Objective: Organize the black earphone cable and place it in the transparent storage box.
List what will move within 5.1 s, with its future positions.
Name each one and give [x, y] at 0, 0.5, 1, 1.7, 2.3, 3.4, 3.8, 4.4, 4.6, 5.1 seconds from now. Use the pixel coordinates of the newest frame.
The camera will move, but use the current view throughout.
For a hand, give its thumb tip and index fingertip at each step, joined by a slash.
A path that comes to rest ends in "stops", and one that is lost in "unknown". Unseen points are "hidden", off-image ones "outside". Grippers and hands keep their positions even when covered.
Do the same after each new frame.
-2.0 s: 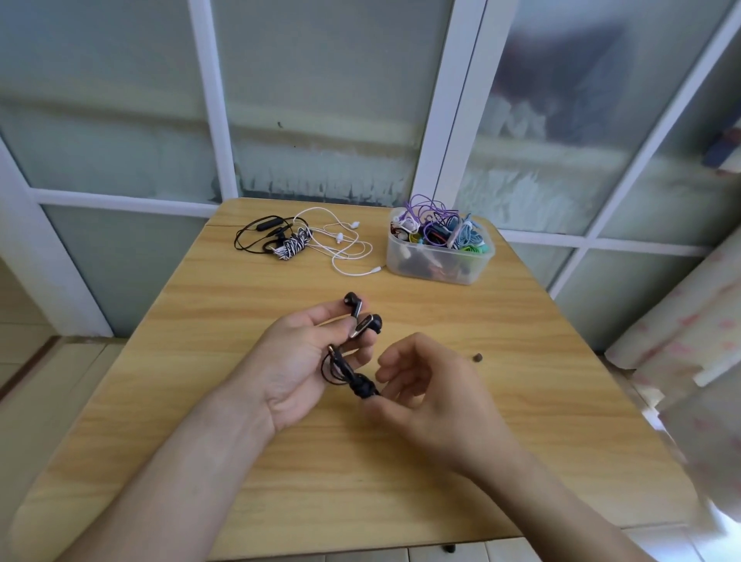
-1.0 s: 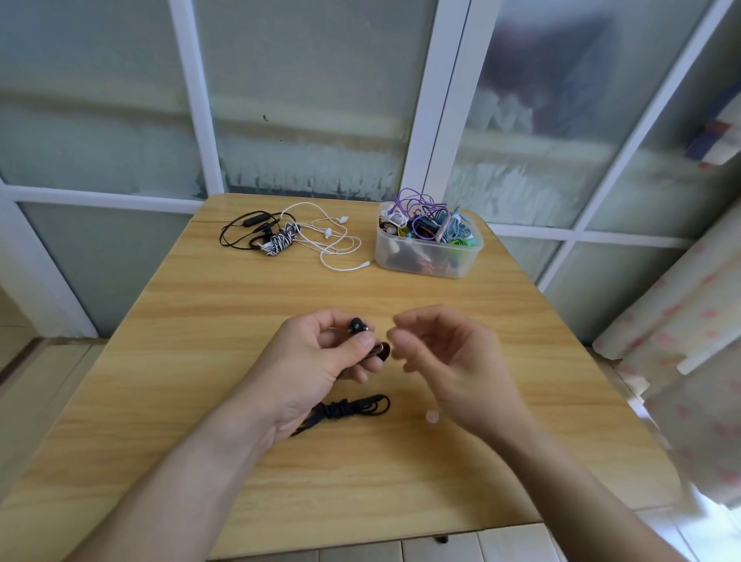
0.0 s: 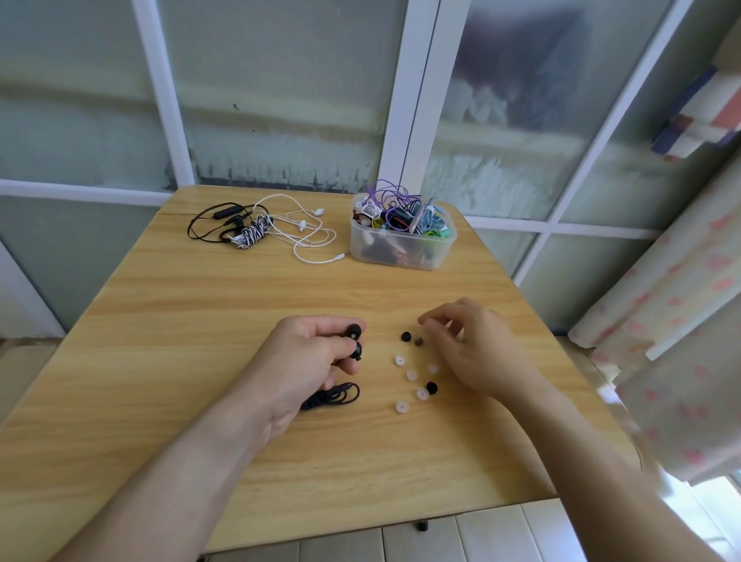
black wired earphones: [330, 392] [331, 390] [328, 396] [327, 397] [331, 399] [336, 407] [331, 407] [338, 409] [338, 411] [344, 418]
black ear tip: [406, 336] [396, 298] [371, 322] [377, 325] [380, 326] [374, 326] [367, 325] stops
left hand: [353, 344]/[368, 328] [362, 331]/[363, 322] [368, 331]/[367, 310] [364, 323]/[368, 312] [373, 328]/[375, 315] [374, 330]/[362, 341] [369, 327]/[357, 333] [377, 327]/[357, 335] [378, 332]/[354, 339] [378, 346]/[350, 341]
right hand: [428, 321]/[418, 324] [398, 303]/[402, 301] [380, 326]/[367, 318] [385, 328]/[375, 325] [387, 334]/[376, 323] [379, 336]/[371, 323] [374, 336]/[363, 323] [377, 335]/[368, 324] [378, 337]/[366, 326] [380, 315]/[370, 312]

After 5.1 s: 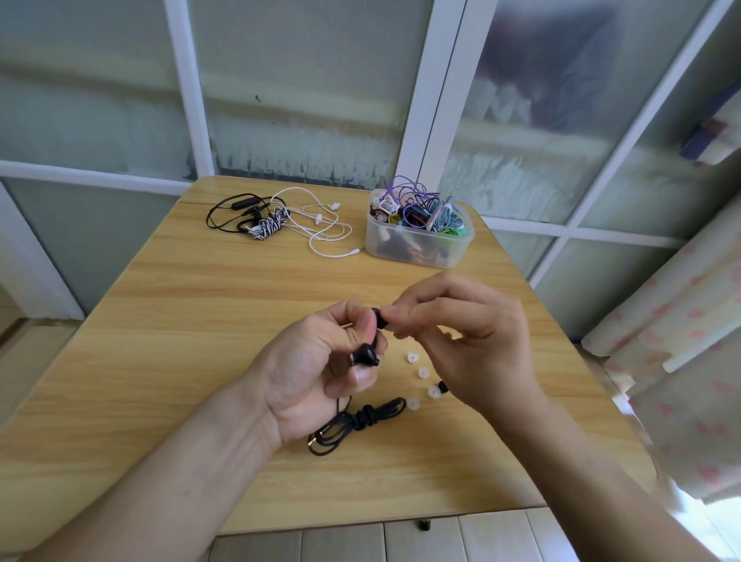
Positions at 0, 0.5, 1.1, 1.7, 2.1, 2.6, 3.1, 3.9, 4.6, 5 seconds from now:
black wired earphones: [357, 411] [355, 396] [358, 390] [343, 385] [345, 385] [347, 390] [346, 396] [347, 395] [350, 394] [354, 391]
black ear tip: [381, 319] [380, 301] [380, 302] [369, 299] [371, 302] [385, 309] [346, 326] [333, 320] [337, 320] [341, 323]
black ear tip: [442, 387] [442, 387] [442, 387] [442, 387] [443, 384] [419, 335] [406, 335] [386, 317] [390, 326] [389, 331]
left hand: [393, 341]/[365, 335] [375, 304]/[371, 300] [383, 314]/[368, 308] [364, 295]/[367, 300] [384, 337]/[369, 299] [378, 330]/[388, 304] [382, 325]/[387, 312] [372, 317]/[384, 306] [378, 319]/[387, 308] [379, 323]/[388, 312]
right hand: [396, 311]/[386, 306] [394, 315]/[387, 296] [386, 313]/[382, 304] [450, 333]/[446, 338] [444, 389]/[438, 382] [428, 346]/[423, 332] [410, 345]/[402, 327] [385, 332]/[388, 316] [403, 330]/[390, 314] [399, 336]/[387, 319]

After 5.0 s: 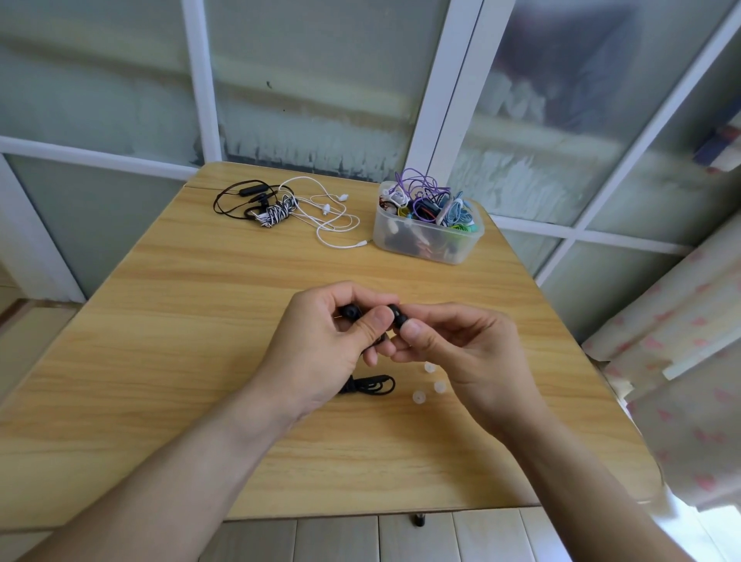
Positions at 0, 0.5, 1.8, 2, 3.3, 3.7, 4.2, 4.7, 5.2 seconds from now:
black wired earphones: [361, 381] [359, 383] [358, 385] [364, 382] [347, 399] [346, 381] [327, 379] [336, 313] [433, 184]
black ear tip: [350, 312] [350, 319] [349, 312] [340, 314] [340, 319] [330, 313] hidden hidden hidden
black ear tip: [401, 321] [400, 326] [403, 310] [405, 310] [391, 317] [381, 300] hidden hidden hidden
left hand: [389, 314]/[399, 303] [388, 322]/[405, 315] [395, 319]/[392, 299] [398, 320]/[396, 297] [393, 321]/[386, 313] [373, 304]/[378, 295] [316, 266]/[328, 272] [321, 253]/[341, 256] [315, 215]/[342, 229]
right hand: [409, 327]/[397, 310] [408, 332]/[398, 320] [405, 321]/[404, 304] [412, 324]/[406, 306] [396, 322]/[394, 314] [393, 320]/[405, 279] [321, 405]/[326, 368] [331, 282]/[358, 256] [427, 156]/[423, 150]

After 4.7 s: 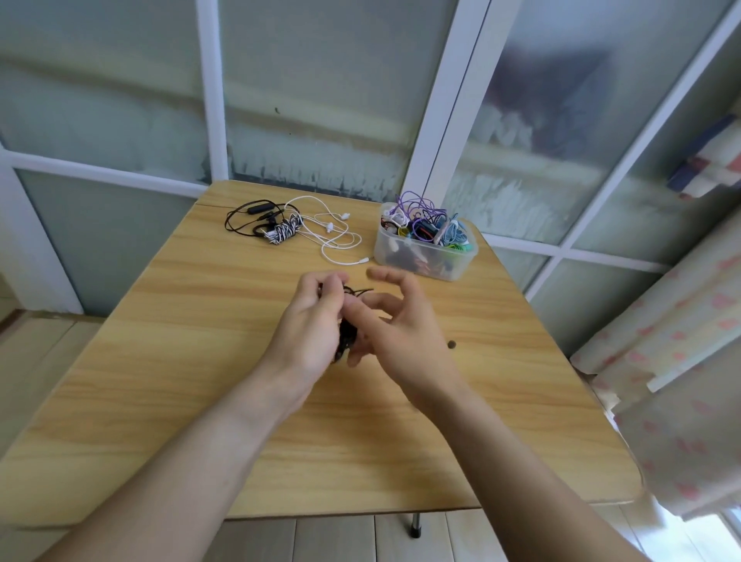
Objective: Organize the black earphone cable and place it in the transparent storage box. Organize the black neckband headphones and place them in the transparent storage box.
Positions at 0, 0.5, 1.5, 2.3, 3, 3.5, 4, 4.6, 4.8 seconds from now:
black wired earphones: [346, 327] [432, 209] hidden hidden [420, 224] stops
black neckband headphones: [255, 218] [255, 218] [255, 218] [267, 169] [316, 348] [340, 355] [328, 362] [328, 352] [317, 354]
left hand: [333, 272]/[350, 274] [328, 236]/[350, 249] [297, 268]/[299, 281] [266, 238]/[284, 248] [339, 291]/[348, 303] [362, 309]/[361, 319] [320, 296]/[326, 305] [315, 272]/[338, 261] [312, 267]/[322, 268]
right hand: [344, 298]/[366, 275] [427, 184]/[424, 178] [306, 184]/[301, 179] [305, 116]/[294, 132] [373, 329]/[370, 298] [370, 344]/[376, 343] [355, 372]/[364, 355] [367, 363]/[362, 329] [350, 357]/[337, 337]

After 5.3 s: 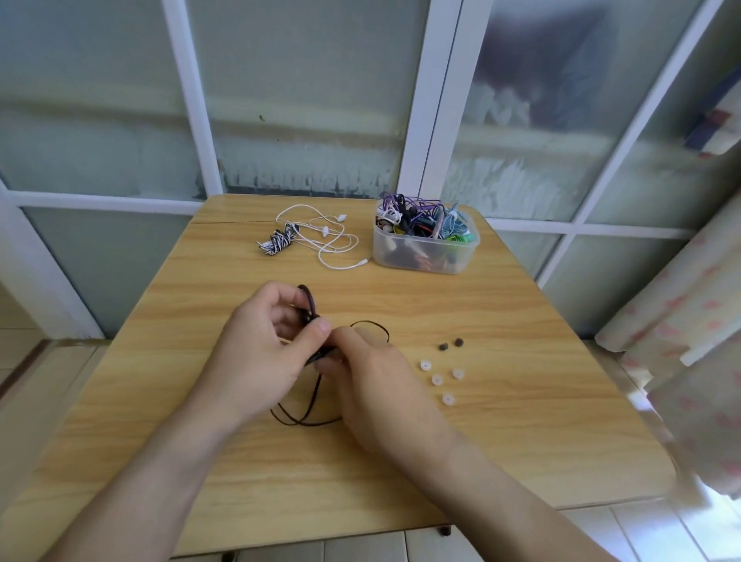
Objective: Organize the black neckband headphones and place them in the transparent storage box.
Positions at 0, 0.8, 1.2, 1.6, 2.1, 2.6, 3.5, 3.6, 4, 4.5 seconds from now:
black neckband headphones: [318, 353] [337, 352] [341, 351] [341, 347] [327, 349] [323, 339] [299, 345] [299, 344] [315, 339] [326, 343]
gray ear tip: [459, 342] [459, 342] [459, 328] [363, 336] [349, 339] hidden hidden hidden hidden hidden
left hand: [333, 319]/[315, 305] [325, 309]/[315, 283] [332, 306]/[322, 285] [351, 328]/[339, 287] [331, 320]/[314, 283] [325, 332]/[327, 291] [304, 310]/[255, 277] [303, 312]/[285, 282] [330, 308]/[313, 310] [323, 316]/[310, 302]
right hand: [322, 359]/[317, 351] [453, 312]/[444, 305] [461, 324]/[459, 329] [363, 338]/[373, 332] [347, 346]/[353, 340] [312, 356]/[327, 363] [294, 368]/[307, 360] [294, 368]/[305, 358] [306, 354]/[316, 345] [342, 322]/[353, 315]

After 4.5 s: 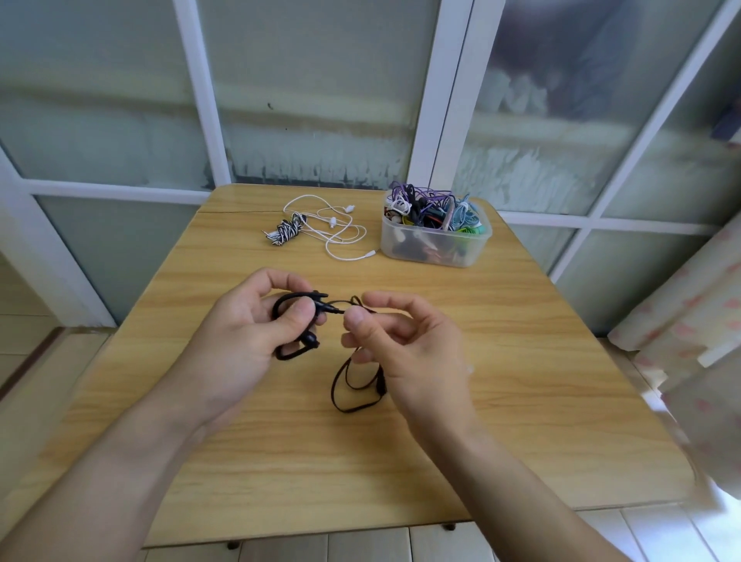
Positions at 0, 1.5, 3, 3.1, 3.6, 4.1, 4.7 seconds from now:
black neckband headphones: [330, 334] [347, 350] [360, 359] [359, 359] [361, 361] [362, 388] [356, 379]
gray ear tip: hidden [350, 313] [354, 321] [357, 326] [362, 328] [371, 375] [363, 354]
left hand: [328, 306]/[315, 292] [337, 332]/[329, 319] [328, 337]/[337, 333] [334, 339]/[337, 334] [343, 343]/[341, 333] [348, 378]/[350, 374] [357, 355]/[339, 345]
right hand: [347, 313]/[359, 306] [360, 322]/[350, 309] [363, 331]/[353, 320] [367, 336]/[360, 324] [367, 339]/[364, 330] [383, 391]/[364, 378] [362, 367]/[362, 352]

